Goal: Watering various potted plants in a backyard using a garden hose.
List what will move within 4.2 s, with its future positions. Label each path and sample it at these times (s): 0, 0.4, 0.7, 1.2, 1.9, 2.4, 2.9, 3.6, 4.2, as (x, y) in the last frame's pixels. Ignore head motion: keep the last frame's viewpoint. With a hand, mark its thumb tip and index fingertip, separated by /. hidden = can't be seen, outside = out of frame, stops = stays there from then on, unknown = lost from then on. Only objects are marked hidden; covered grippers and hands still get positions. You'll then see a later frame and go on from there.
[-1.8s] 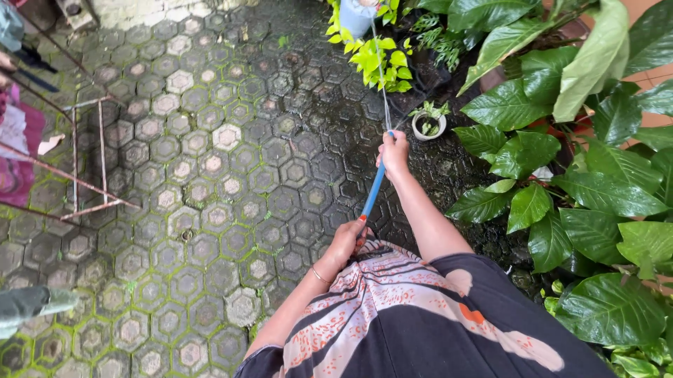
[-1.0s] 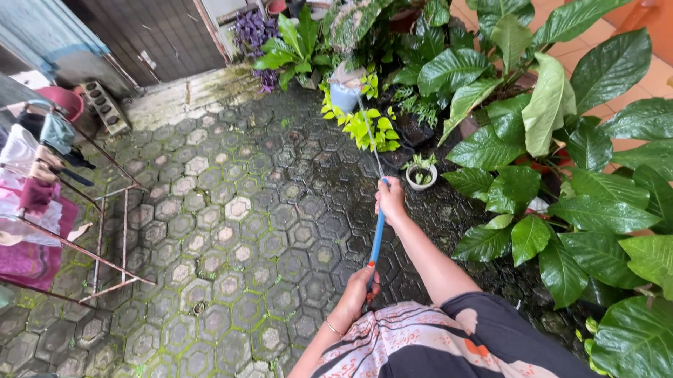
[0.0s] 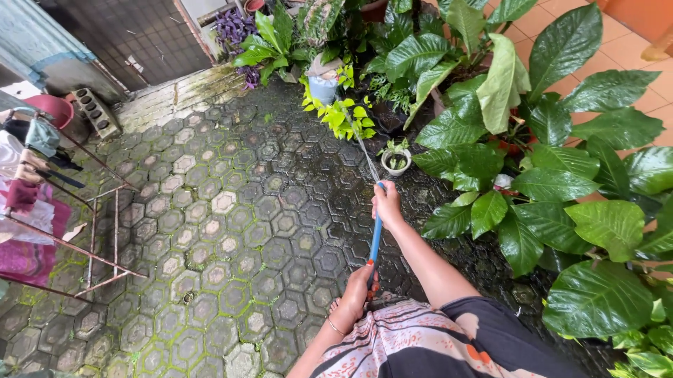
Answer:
garden hose with blue end: (376, 235) (400, 254) (406, 264) (414, 274) (427, 283) (428, 303) (424, 313) (486, 353) outside
left hand: (371, 262)/(376, 278) (392, 280)/(395, 296) (399, 290)/(402, 309) (406, 299)/(411, 317) (416, 307)/(420, 325) (411, 318)/(409, 338) (408, 330)/(406, 348) (473, 371)/outside outside
right hand: (376, 186)/(376, 183) (405, 202)/(404, 199) (411, 213)/(409, 209) (422, 222)/(423, 220) (442, 232)/(441, 231) (458, 263)/(458, 264) (454, 271)/(454, 271) (516, 308)/(513, 308) (586, 354)/(581, 352)

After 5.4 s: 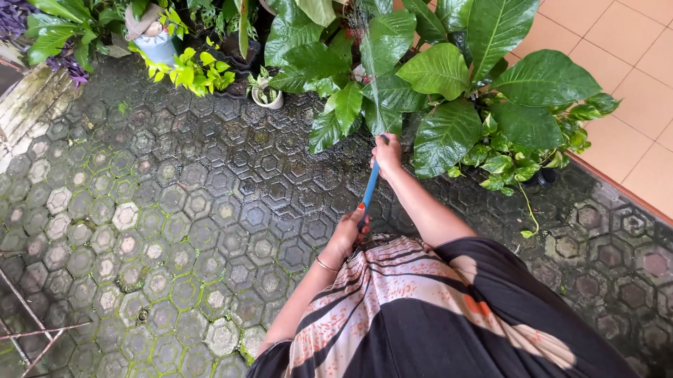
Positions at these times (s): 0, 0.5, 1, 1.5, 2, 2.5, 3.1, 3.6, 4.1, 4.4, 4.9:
garden hose with blue end: (371, 184) (357, 176) (340, 179) (342, 178) (340, 183) (338, 182) (336, 183) (334, 184) (321, 184) stops
left hand: (361, 205)/(369, 221) (346, 200)/(354, 215) (335, 205)/(345, 218) (336, 207)/(345, 220) (334, 209)/(344, 222) (332, 207)/(342, 221) (330, 208)/(341, 222) (331, 211)/(341, 224) (322, 211)/(333, 221) stops
right hand: (378, 136)/(379, 136) (362, 127)/(364, 127) (339, 125)/(340, 123) (338, 126)/(339, 124) (336, 131)/(338, 130) (336, 131)/(338, 130) (334, 132)/(336, 131) (329, 133)/(330, 132) (306, 134)/(307, 133) (311, 135)/(312, 133) (307, 136)/(306, 135)

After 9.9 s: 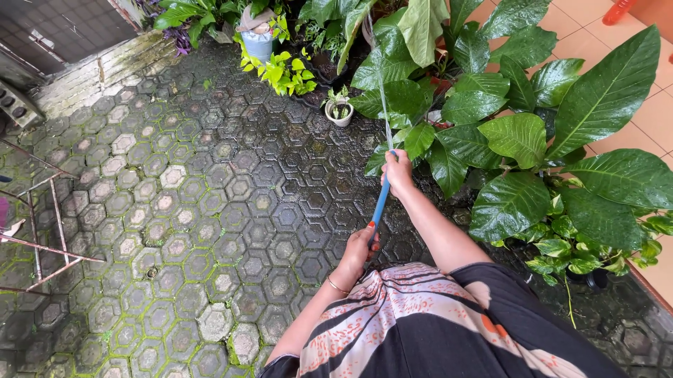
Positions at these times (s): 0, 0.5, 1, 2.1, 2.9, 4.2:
garden hose with blue end: (381, 201) (380, 202) (373, 202) (360, 191) (373, 186) (386, 194)
left hand: (372, 223)/(378, 238) (370, 224)/(376, 239) (364, 226)/(370, 241) (355, 218)/(363, 231) (366, 212)/(371, 226) (378, 221)/(384, 234)
right hand: (388, 152)/(389, 152) (388, 153)/(389, 154) (378, 151)/(378, 150) (358, 137)/(358, 135) (377, 132)/(377, 132) (392, 142)/(392, 141)

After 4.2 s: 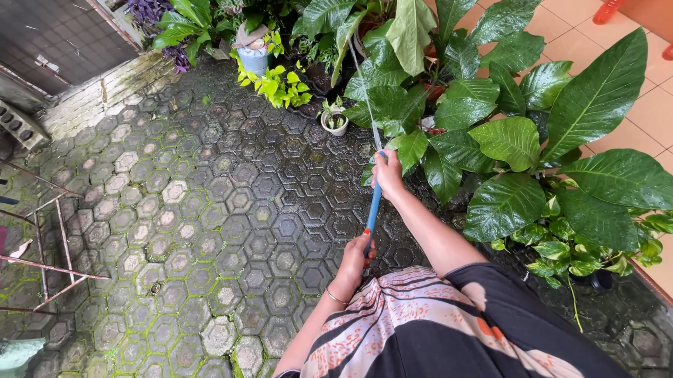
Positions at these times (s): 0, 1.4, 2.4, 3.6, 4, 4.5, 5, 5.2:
garden hose with blue end: (374, 206) (427, 243) (482, 272) (533, 276) (534, 257) (518, 272) stops
left hand: (367, 232)/(374, 246) (418, 258)/(422, 274) (476, 283)/(475, 301) (527, 295)/(533, 314) (537, 287)/(547, 305) (515, 301)/(525, 319) stops
right hand: (378, 154)/(378, 153) (443, 202)/(442, 205) (507, 238)/(504, 239) (547, 227)/(546, 227) (529, 197)/(526, 196) (513, 215)/(509, 214) (514, 217)/(509, 215) (519, 213)/(516, 210)

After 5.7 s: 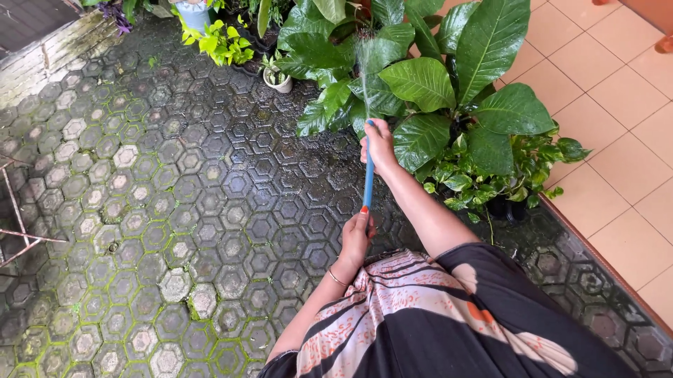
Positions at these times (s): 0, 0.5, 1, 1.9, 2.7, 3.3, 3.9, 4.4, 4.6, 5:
garden hose with blue end: (368, 181) (360, 183) (361, 185) (359, 186) (352, 183) (348, 185) (349, 184) (347, 186) (348, 186) (339, 185)
left hand: (364, 209)/(371, 223) (358, 212)/(367, 227) (358, 216)/(368, 230) (358, 216)/(369, 230) (351, 212)/(362, 225) (349, 213)/(360, 227) (349, 213)/(359, 226) (348, 213)/(358, 226) stops
right hand: (366, 125)/(366, 122) (355, 126)/(354, 123) (355, 126)/(353, 123) (350, 125)/(350, 120) (344, 125)/(346, 121) (336, 129)/(336, 124) (338, 128)/(338, 125) (337, 128)/(339, 124) (337, 130)/(338, 126) (322, 125)/(320, 120)

